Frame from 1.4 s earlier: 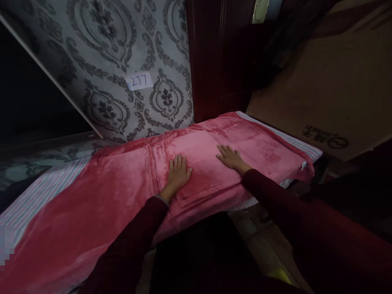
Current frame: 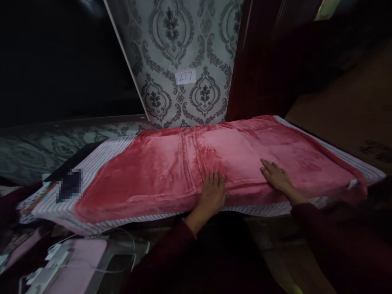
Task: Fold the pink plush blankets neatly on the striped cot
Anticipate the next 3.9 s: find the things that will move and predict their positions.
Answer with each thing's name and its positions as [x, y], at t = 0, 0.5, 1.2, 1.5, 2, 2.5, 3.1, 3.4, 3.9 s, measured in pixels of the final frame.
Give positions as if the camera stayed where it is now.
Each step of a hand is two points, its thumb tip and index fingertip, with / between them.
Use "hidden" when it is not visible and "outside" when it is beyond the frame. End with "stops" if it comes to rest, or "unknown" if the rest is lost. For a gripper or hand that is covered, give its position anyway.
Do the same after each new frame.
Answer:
folded pink plush blanket: [211, 159] [211, 159] [211, 159] [195, 162] [199, 162] [200, 161] [204, 161] stops
left hand: [226, 192]/[223, 176] [192, 179]/[189, 170] [193, 192]/[188, 179] [189, 193]/[189, 186] [187, 192]/[193, 187] [196, 190]/[196, 186] [196, 189]/[198, 187] [164, 179]/[158, 168] [158, 180]/[155, 171]
right hand: [261, 167]/[259, 160] [262, 168]/[260, 160] [191, 144]/[188, 136] unknown

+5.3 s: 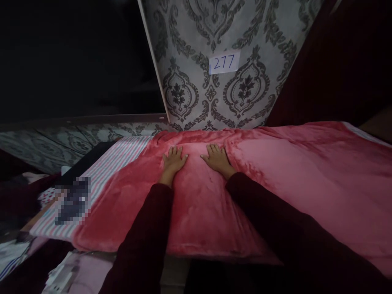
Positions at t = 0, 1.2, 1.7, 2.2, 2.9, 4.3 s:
left hand: [186, 155]/[181, 148] [186, 152]/[186, 146] [187, 153]/[185, 146] [185, 182]/[186, 168] [195, 205]/[195, 187] [269, 185]/[259, 163]
right hand: [202, 155]/[207, 146] [189, 152]/[187, 145] [204, 159]/[211, 149] [197, 184]/[202, 167] [209, 228]/[209, 203] [298, 192]/[294, 175]

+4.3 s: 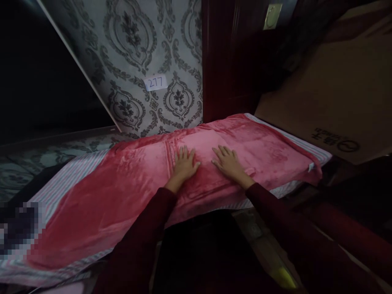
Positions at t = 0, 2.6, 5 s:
folded pink plush blanket: [187, 167] [189, 169] [145, 181]
left hand: [198, 163]/[192, 151] [191, 170]/[182, 154] [111, 191]/[110, 182]
right hand: [212, 162]/[211, 152] [236, 160]/[239, 157] [177, 177]/[180, 180]

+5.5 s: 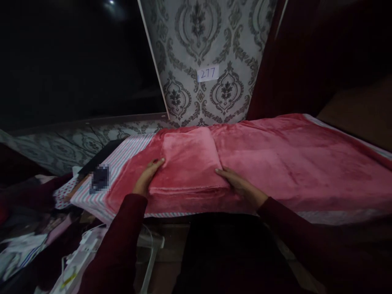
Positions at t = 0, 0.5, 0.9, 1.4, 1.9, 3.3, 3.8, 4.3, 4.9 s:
folded pink plush blanket: [190, 160] [227, 161] [229, 166] [229, 159] [218, 165] [218, 165] [212, 168] stops
left hand: [167, 161]/[162, 160] [207, 178]/[206, 178] [178, 159]/[180, 162] [184, 146]/[177, 146] [175, 176]/[169, 182] [177, 155]/[176, 151] unknown

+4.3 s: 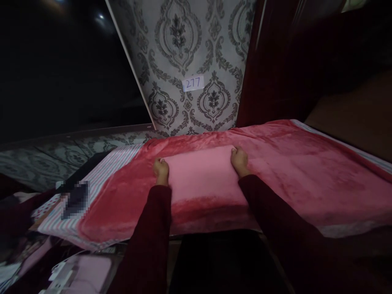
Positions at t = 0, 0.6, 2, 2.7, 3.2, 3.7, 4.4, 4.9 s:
folded pink plush blanket: [204, 181] [203, 182] [206, 179] [203, 171] stops
left hand: [162, 161]/[162, 159] [198, 165]/[196, 156] [166, 166]/[159, 156] [167, 184]/[162, 172] [180, 175]/[174, 162] [201, 180]/[198, 167] [162, 189]/[158, 180] [162, 179]/[156, 167]
right hand: [233, 150]/[233, 149] [203, 160]/[199, 155] [235, 156]/[233, 153] [242, 172]/[237, 165] [226, 169]/[224, 157] [206, 180]/[202, 169] [245, 176]/[245, 165] [244, 167]/[242, 155]

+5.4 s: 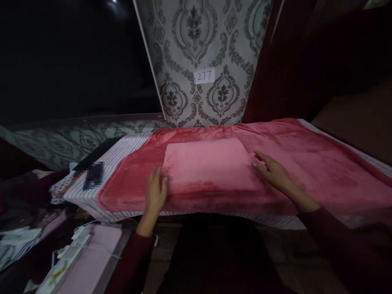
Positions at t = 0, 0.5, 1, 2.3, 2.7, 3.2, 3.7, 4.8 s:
left hand: [169, 177]/[166, 168] [187, 198]/[188, 181] [188, 201]/[188, 183] [216, 200]/[216, 184] [212, 198]/[215, 181] [218, 183]/[225, 172] [233, 151]/[236, 143] [234, 157]/[238, 152]
right hand: [248, 164]/[247, 152] [175, 174]/[167, 165] [172, 156]/[170, 149] [195, 153]/[191, 145] [200, 161]/[194, 151] [219, 184]/[214, 170] [220, 184]/[213, 169] [228, 180]/[222, 166]

